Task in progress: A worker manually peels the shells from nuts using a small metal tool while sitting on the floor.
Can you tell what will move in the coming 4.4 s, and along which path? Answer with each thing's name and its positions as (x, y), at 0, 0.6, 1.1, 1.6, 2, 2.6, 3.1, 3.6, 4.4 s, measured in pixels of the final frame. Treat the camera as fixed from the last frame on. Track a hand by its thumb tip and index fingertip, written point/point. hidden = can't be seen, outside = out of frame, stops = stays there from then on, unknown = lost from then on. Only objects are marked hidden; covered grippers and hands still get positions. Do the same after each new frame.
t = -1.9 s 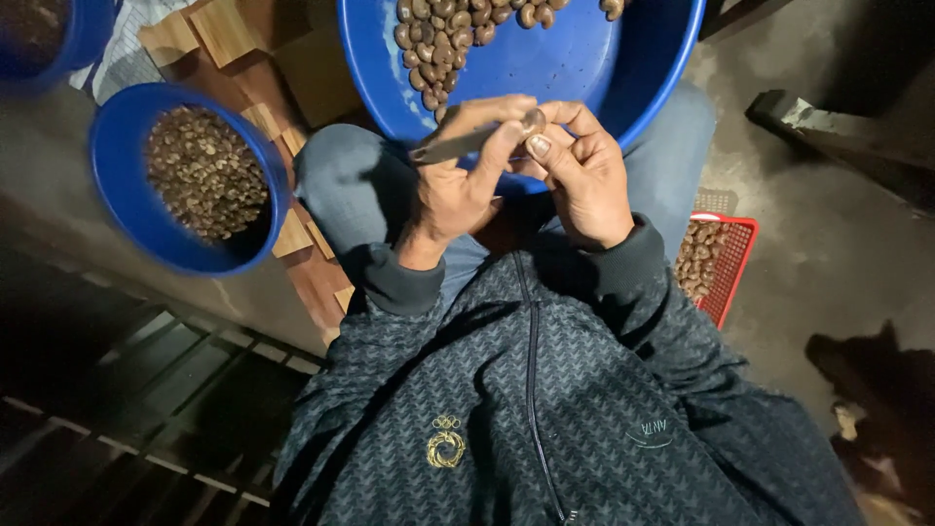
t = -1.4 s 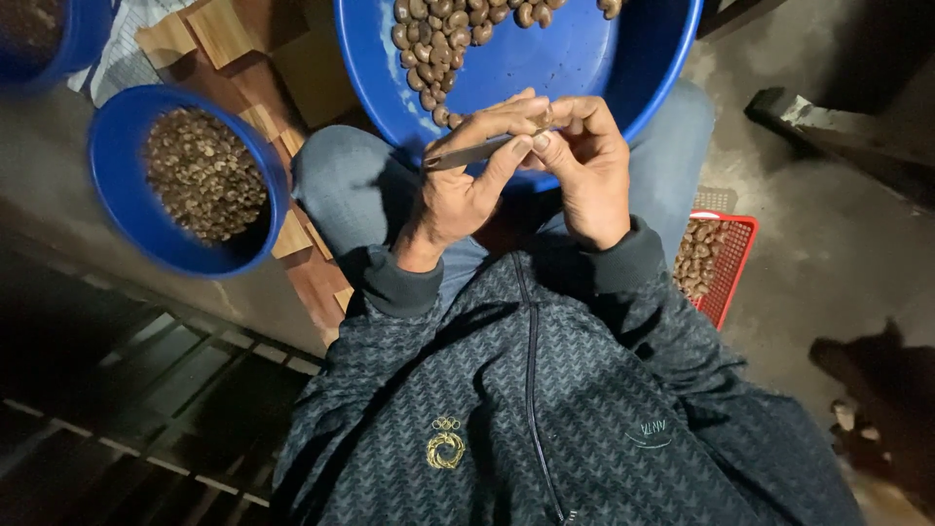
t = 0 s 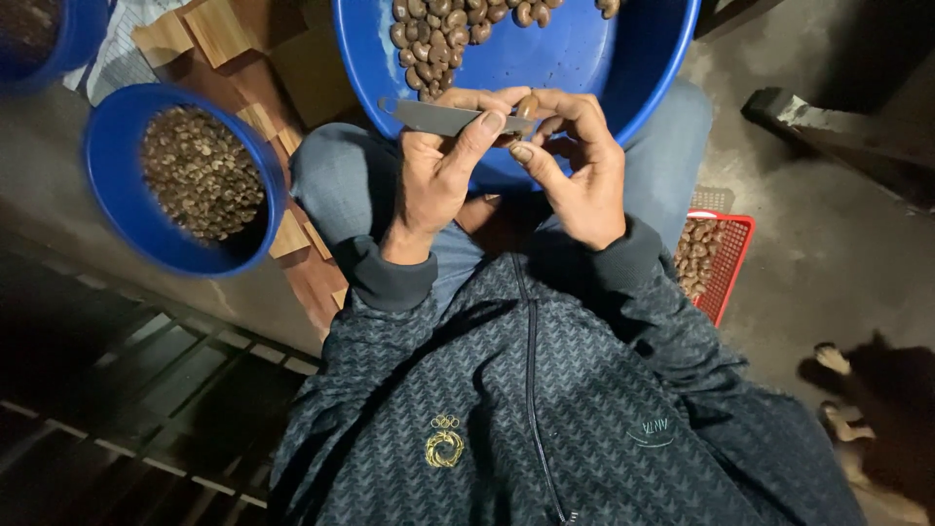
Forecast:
right hand: (514, 152)/(532, 100) (528, 144)/(537, 98) (535, 139)/(537, 101) (536, 137)/(540, 101) (534, 141)/(538, 100) (535, 141)/(539, 101) (537, 140)/(543, 97) (533, 144)/(549, 91) (525, 151)/(547, 97)

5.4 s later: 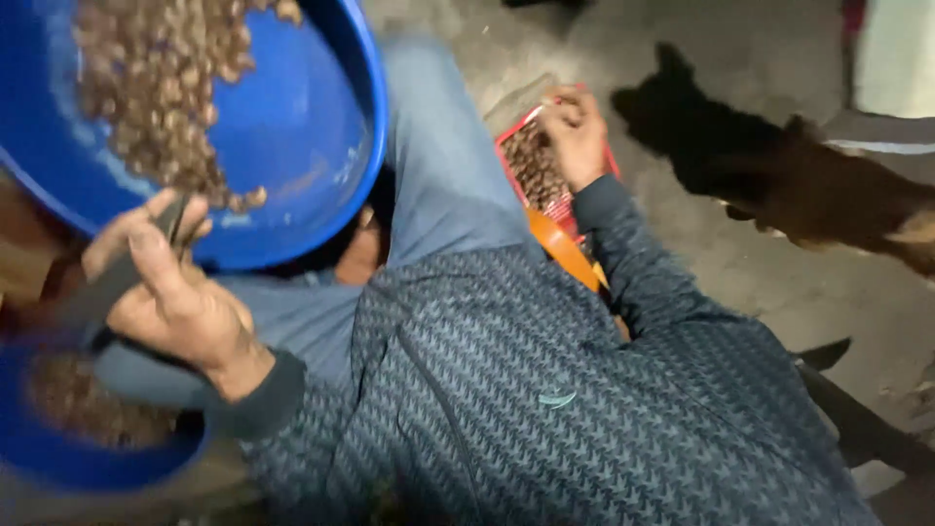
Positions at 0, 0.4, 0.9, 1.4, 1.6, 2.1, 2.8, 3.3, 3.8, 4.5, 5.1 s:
flat metal peeling blade: (129, 273) (84, 273) (128, 255) (154, 254) (127, 255) (91, 249) (114, 241) (101, 243) (90, 250) (133, 239) (138, 244)
brown cashew nut: (549, 108) (584, 158) hidden hidden hidden hidden hidden hidden hidden hidden hidden
brown cashew nut: hidden hidden hidden hidden hidden (162, 111) (173, 159) (173, 183) (166, 172) (196, 171) (214, 171)
left hand: (141, 232)/(140, 217) (105, 235)/(112, 216) (99, 252)/(128, 217) (90, 243)/(123, 214) (111, 218)/(136, 195) (117, 202)/(114, 181) (148, 201)/(149, 174) (138, 202)/(145, 178) (129, 213)/(126, 186) (161, 203)/(160, 186) (156, 204)/(156, 188)
right hand: (546, 117)/(554, 94) (581, 153)/(598, 141) (473, 60)/(472, 33) (241, 81)/(230, 65) (224, 57)/(208, 38) (183, 120)/(161, 98) (192, 170)/(175, 157) (194, 189)/(170, 164) (189, 188)/(154, 159) (207, 188)/(202, 177) (222, 184)/(192, 150)

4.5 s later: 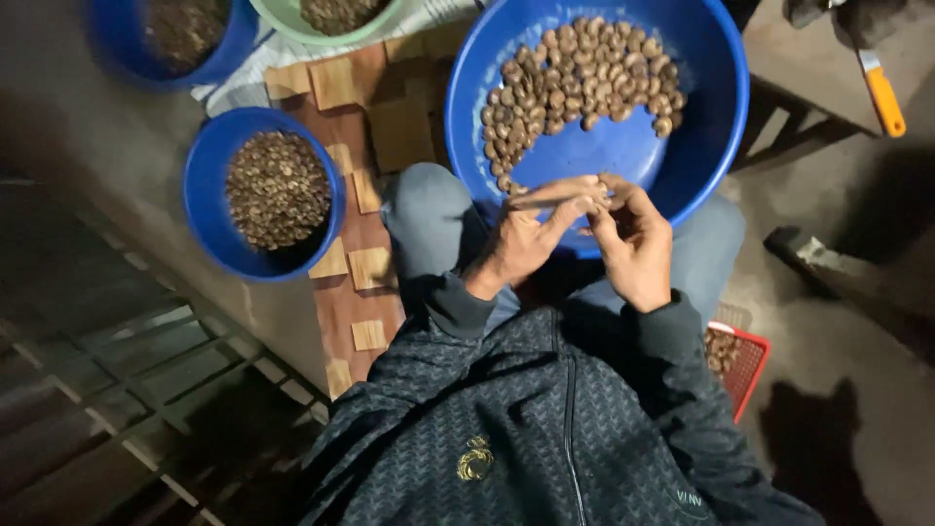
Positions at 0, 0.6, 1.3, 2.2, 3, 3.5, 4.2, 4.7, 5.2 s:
right hand: (595, 208)/(597, 200) (598, 211)/(606, 183) (597, 215)/(608, 186) (610, 204)/(612, 189) (607, 207)/(615, 192) (602, 210)/(607, 198) (632, 197)/(610, 190) (620, 198)/(598, 187) (616, 199)/(592, 193)

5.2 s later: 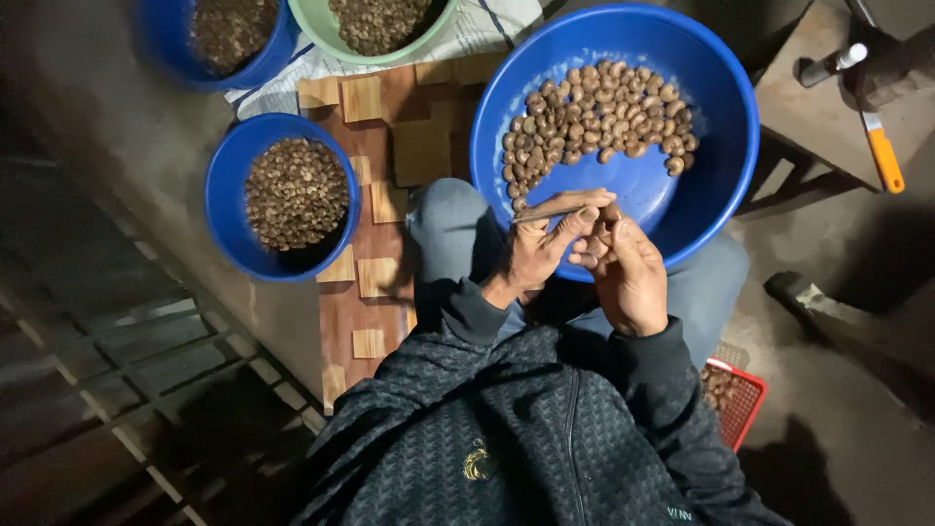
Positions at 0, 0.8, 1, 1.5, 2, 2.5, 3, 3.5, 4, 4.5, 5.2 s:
flat metal peeling blade: (554, 215) (562, 228) (563, 224) (565, 222) (556, 215) (529, 207) (526, 193) (533, 203) (539, 210) (536, 216) (551, 210)
brown cashew nut: (608, 213) (610, 225) (613, 222) (615, 219) (767, 344) (727, 424) hidden hidden hidden hidden hidden
brown cashew nut: hidden hidden hidden hidden hidden hidden hidden hidden (606, 163) (591, 224) (603, 220)
left hand: (596, 213)/(608, 202) (604, 221)/(611, 208) (609, 220)/(614, 209) (609, 218)/(620, 209) (594, 217)/(604, 201) (568, 205)/(580, 194) (560, 181)/(577, 177) (563, 196)/(575, 193) (566, 206)/(577, 204) (571, 208)/(580, 201) (578, 209)/(592, 203)
right hand: (624, 224)/(601, 216) (617, 226)/(604, 209) (621, 225)/(610, 205) (623, 220)/(611, 206) (796, 339)/(796, 335) (743, 413)/(753, 419) (657, 159)/(660, 149) (589, 173)/(581, 163) (603, 183)/(596, 163) (587, 228)/(584, 210) (596, 228)/(602, 199)

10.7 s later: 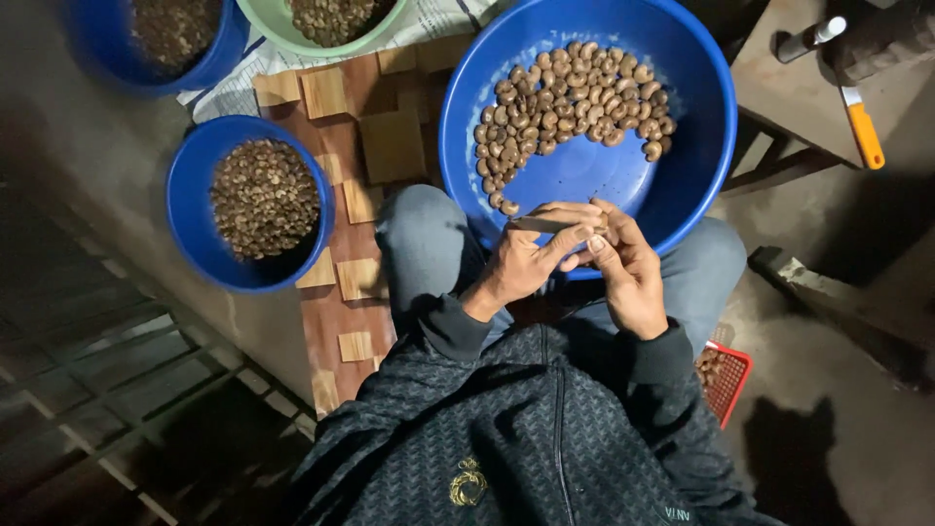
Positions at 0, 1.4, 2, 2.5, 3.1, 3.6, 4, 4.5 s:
flat metal peeling blade: (552, 226) (539, 219) (512, 216) (527, 206) (490, 194) (504, 195) (508, 196) (568, 219)
brown cashew nut: (599, 228) (599, 219) (715, 257) (705, 387) hidden hidden hidden hidden
brown cashew nut: (508, 207) (508, 207) hidden hidden hidden hidden (523, 196) (606, 227)
left hand: (590, 230)/(596, 219) (580, 220)/(591, 212) (556, 211)/(569, 201) (564, 203)/(575, 191) (497, 190)/(529, 159) (508, 185)/(545, 173) (519, 184)/(543, 176) (591, 214)/(609, 215)
right hand: (593, 237)/(594, 198) (603, 230)/(593, 195) (711, 263)/(732, 230) (714, 382)/(721, 385) (640, 200)/(641, 175) (508, 209)/(514, 204) (514, 214)/(524, 202) (613, 237)/(608, 208)

